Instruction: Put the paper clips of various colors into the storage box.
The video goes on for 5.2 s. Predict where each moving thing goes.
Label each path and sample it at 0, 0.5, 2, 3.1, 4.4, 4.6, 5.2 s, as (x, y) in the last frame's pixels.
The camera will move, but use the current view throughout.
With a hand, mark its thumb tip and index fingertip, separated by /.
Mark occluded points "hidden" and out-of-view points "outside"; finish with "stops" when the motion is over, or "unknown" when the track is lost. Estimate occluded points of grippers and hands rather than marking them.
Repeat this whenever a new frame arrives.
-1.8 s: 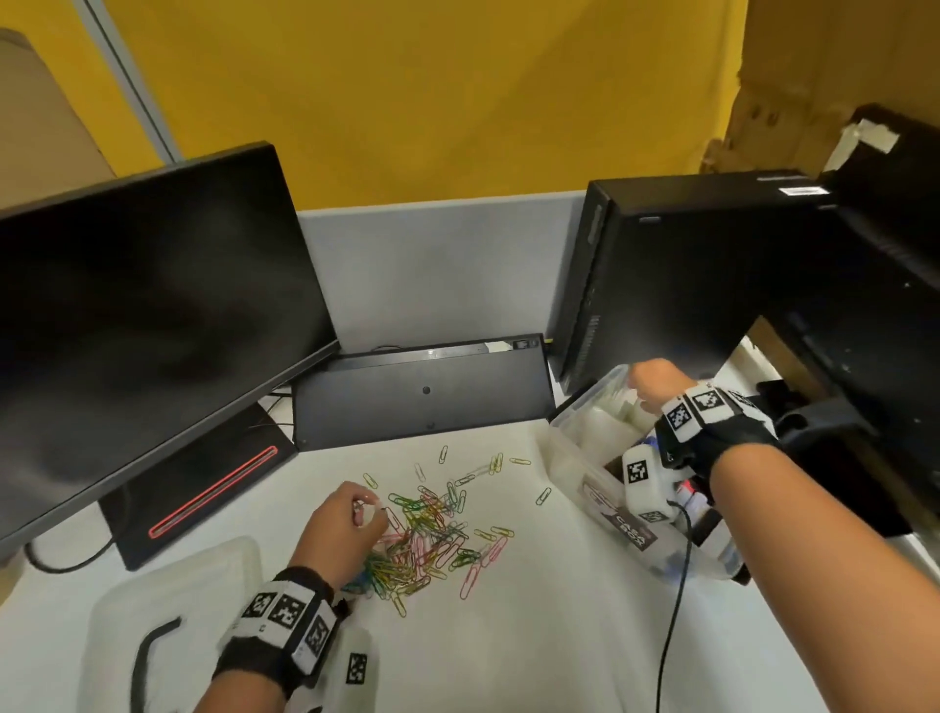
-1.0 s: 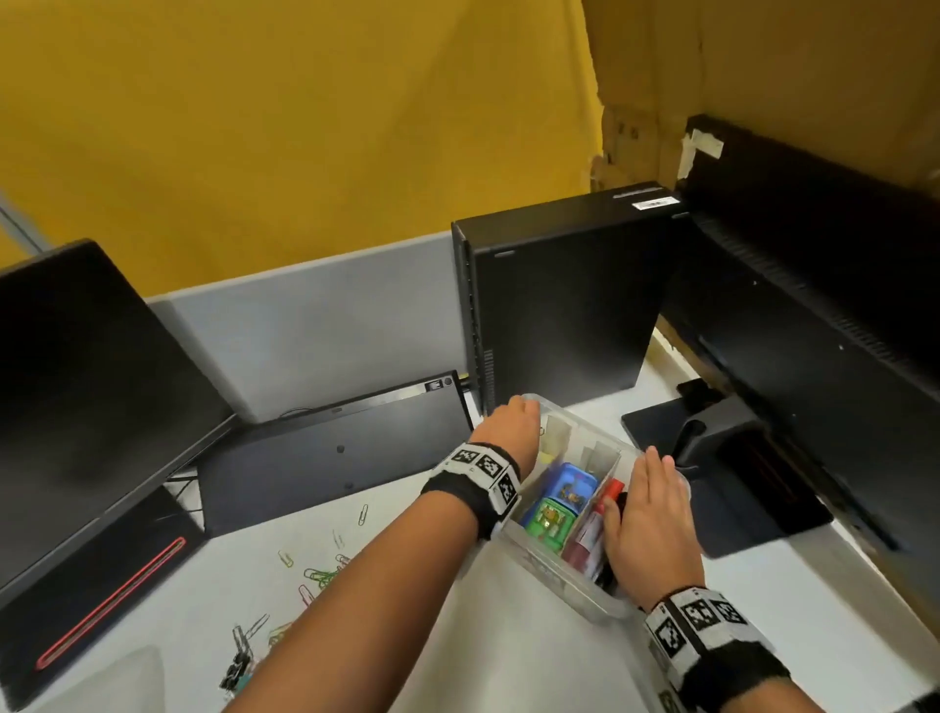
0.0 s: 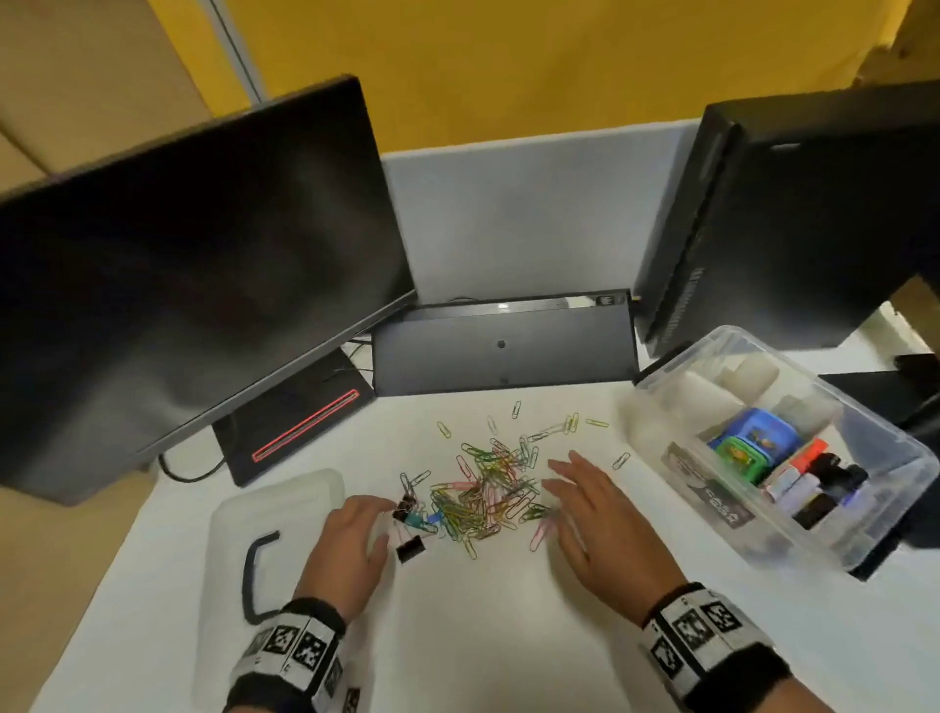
bunch of small binder clips: (410, 513) (412, 515) (387, 507) hidden (461, 472) (484, 473) (694, 396)
left hand: (384, 534)/(402, 506) (399, 516)/(424, 494) (396, 505)/(398, 499) (408, 531)/(424, 516) (473, 473)/(472, 461) (500, 472)/(498, 461) (697, 394)/(694, 383)
right hand: (561, 515)/(547, 485) (432, 572)/(416, 566) (487, 570)/(463, 537) (449, 537)/(457, 529) (736, 351)/(734, 357) (722, 347)/(724, 338) (828, 439)/(880, 405)

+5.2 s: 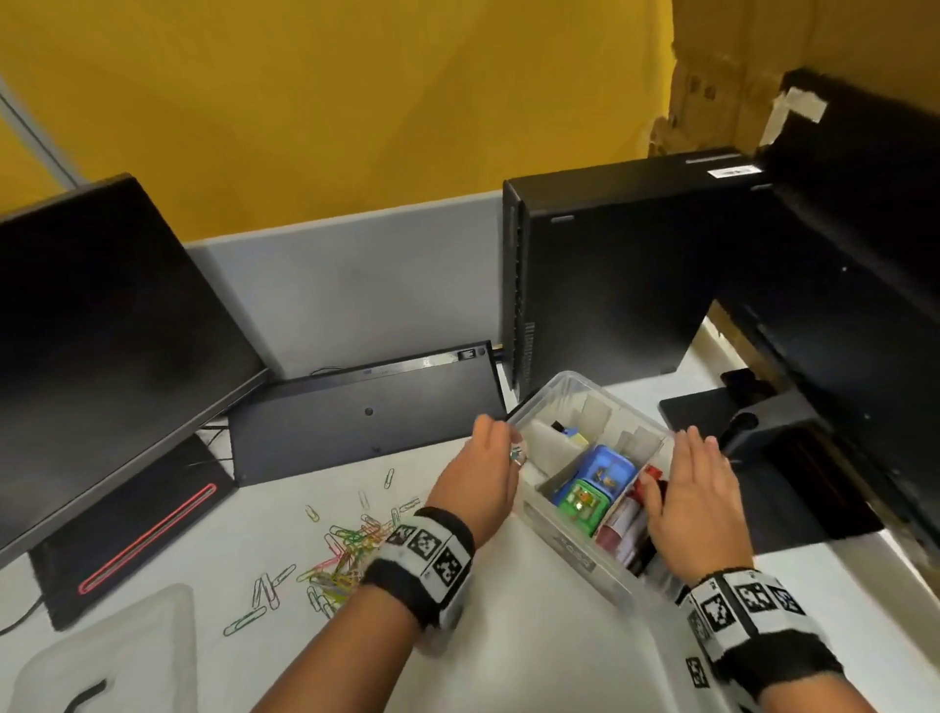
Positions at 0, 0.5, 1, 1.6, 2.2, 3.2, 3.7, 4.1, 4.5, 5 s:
pile of colored paper clips: (348, 559) (348, 559) (348, 559) (348, 559) (371, 570) (355, 581) (346, 587) (334, 598) (319, 620) (319, 620)
bunch of small binder clips: (517, 454) (577, 433) hidden hidden hidden hidden hidden hidden hidden hidden
bunch of colored paper clips: hidden hidden hidden hidden hidden hidden hidden (413, 578) (451, 481) hidden
left hand: (519, 452)/(519, 440) (566, 412)/(579, 387) (355, 526)/(377, 509) (262, 627)/(271, 585) (337, 521)/(371, 464) (357, 596)/(358, 537) (333, 581)/(346, 563) (321, 590)/(334, 574) (316, 595)/(323, 576) (317, 604)/(322, 589)
right hand: (645, 472)/(683, 433) (647, 469)/(684, 431) (610, 467)/(626, 415) (437, 552)/(462, 507) (434, 496)/(445, 464) (398, 645)/(401, 554) (408, 591)/(406, 580) (418, 579)/(411, 572) (459, 494)/(451, 484) (535, 440)/(544, 432)

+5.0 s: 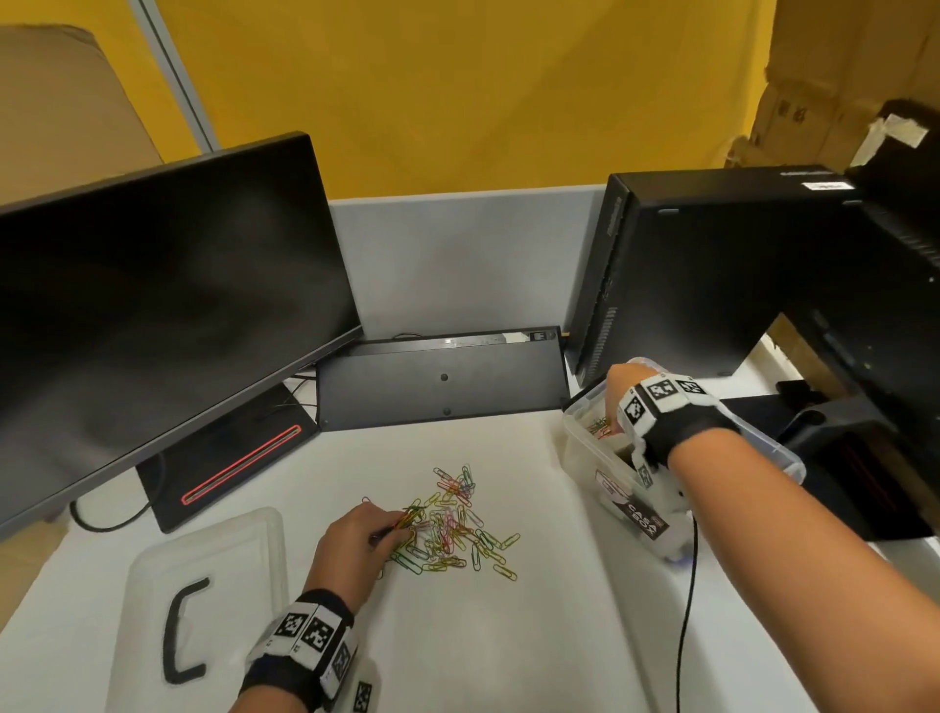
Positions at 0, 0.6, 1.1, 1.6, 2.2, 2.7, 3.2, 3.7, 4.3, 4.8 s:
bunch of colored paper clips: (405, 520) (442, 499) (612, 406) hidden hidden hidden hidden hidden hidden hidden
bunch of colored paper clips: hidden hidden hidden hidden hidden hidden hidden (479, 532) (590, 399) hidden
bunch of colored paper clips: hidden hidden hidden hidden hidden hidden hidden (405, 536) (393, 504) (404, 512)
left hand: (409, 532)/(412, 520) (442, 516)/(447, 501) (608, 409)/(613, 400) (605, 436)/(598, 431) (583, 428)/(597, 417) (405, 565)/(399, 506) (412, 542)/(418, 518) (402, 549)/(406, 545) (387, 518)/(395, 501) (399, 531)/(408, 515)
right hand: (613, 413)/(621, 407) (677, 433)/(674, 414) (707, 468)/(757, 443) (703, 464)/(745, 439) (708, 462)/(741, 431) (476, 578)/(504, 520) (444, 546)/(454, 520) (478, 530)/(482, 535) (592, 407)/(588, 414) (585, 426)/(585, 423)

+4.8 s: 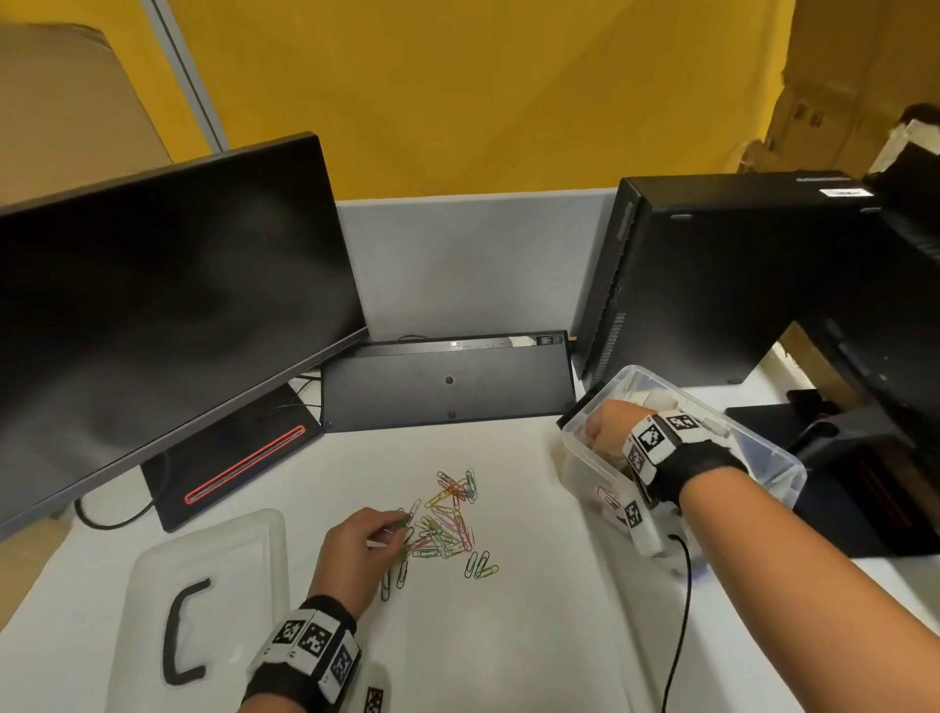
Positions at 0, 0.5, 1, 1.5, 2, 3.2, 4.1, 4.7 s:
bunch of colored paper clips: (407, 517) (533, 446) hidden hidden hidden hidden hidden hidden
small bunch of paper clips: hidden hidden hidden hidden hidden (412, 530) (442, 528) hidden
left hand: (401, 536)/(411, 520) (529, 459)/(541, 447) (606, 448)/(612, 432) (426, 534)/(414, 499) (416, 572)/(404, 519) (403, 531)/(407, 527) (443, 544)/(449, 533) (614, 436)/(608, 427)
right hand: (591, 433)/(591, 430) (709, 470)/(745, 441) (714, 472)/(746, 445) (566, 511)/(559, 472) (458, 556)/(466, 510) (487, 518)/(476, 524) (621, 428)/(611, 435) (718, 492)/(758, 459)

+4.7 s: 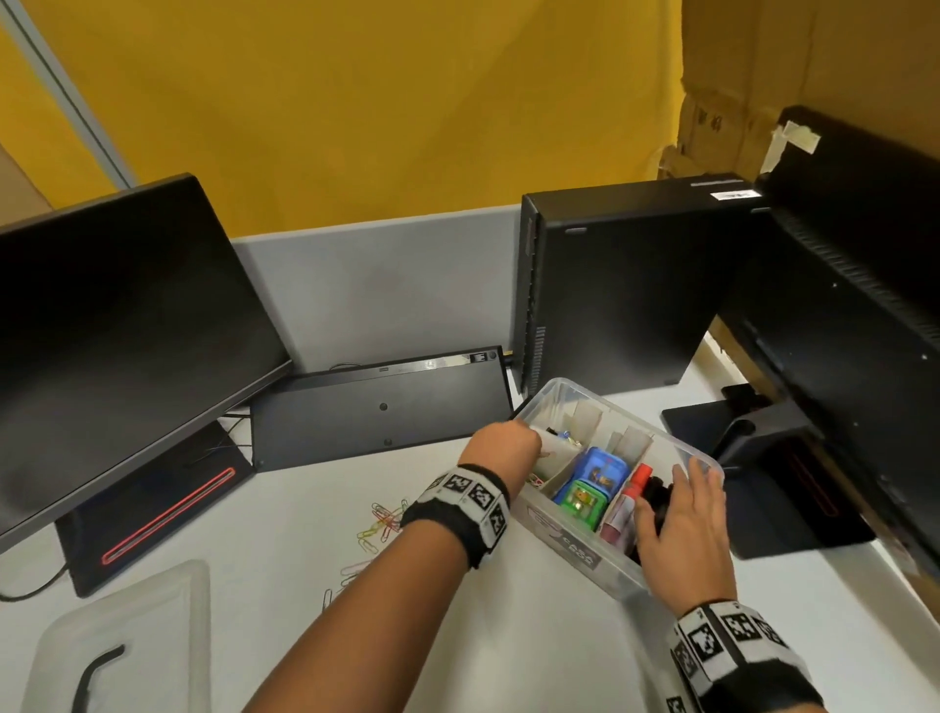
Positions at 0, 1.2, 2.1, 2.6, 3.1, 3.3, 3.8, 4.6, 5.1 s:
pile of colored paper clips: (374, 537) (369, 571) (352, 622) stops
small bunch of paper clips: hidden hidden (408, 590) (480, 491) hidden hidden hidden hidden hidden
small bunch of paper clips: hidden hidden (352, 588) (317, 557) (320, 557) (319, 563) (471, 467) hidden hidden
left hand: (535, 454)/(532, 444) (370, 585)/(377, 519) (342, 601)/(347, 593) (311, 578)/(311, 564) (315, 582)/(314, 566) (315, 588)/(313, 572) (468, 482)/(468, 470) (461, 449)/(481, 431) (317, 632)/(337, 591)
right hand: (639, 502)/(678, 464) (401, 549)/(381, 496) (416, 582)/(401, 585) (478, 475)/(469, 464) (524, 433)/(532, 424) (538, 444)/(525, 432) (649, 490)/(697, 455) (642, 486)/(681, 445) (411, 601)/(424, 562)

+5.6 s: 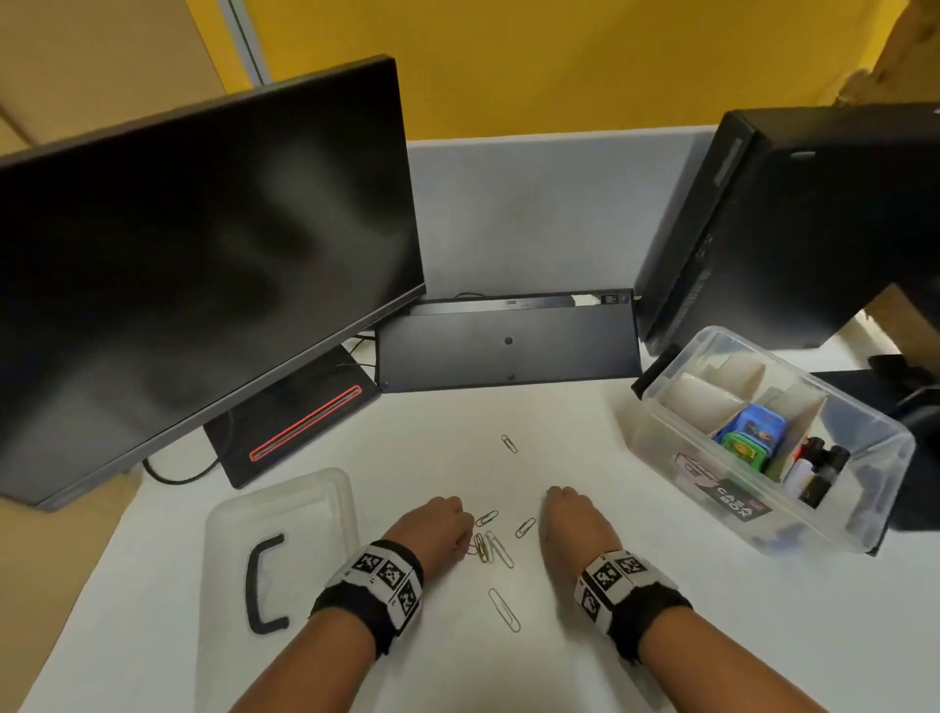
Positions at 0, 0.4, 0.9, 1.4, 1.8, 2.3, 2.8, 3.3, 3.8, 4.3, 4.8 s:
few paper clips: hidden hidden hidden hidden hidden (557, 566) (585, 549) (613, 532) (540, 437) (545, 462) (549, 487)
few paper clips: (473, 547) (461, 561) (479, 545) (476, 551) (474, 557) (431, 522) (461, 524) (488, 526) (414, 500) (366, 492) (402, 481)
left hand: (451, 541)/(459, 545) (446, 550)/(459, 554) (473, 542)/(487, 534) (471, 545)/(472, 540) (465, 545)/(467, 539) (427, 520)/(442, 520) (459, 489)/(475, 504) (490, 526)/(484, 524) (424, 492)/(423, 508) (377, 483)/(375, 497) (413, 474)/(411, 488)
right hand: (552, 532)/(548, 513) (565, 512)/(563, 516) (536, 526)/(532, 524) (507, 535)/(522, 543) (508, 548)/(502, 544) (544, 528)/(546, 561) (521, 583)/(519, 572) (603, 505)/(603, 524) (516, 443)/(538, 444) (509, 445)/(510, 443) (553, 502)/(554, 495)

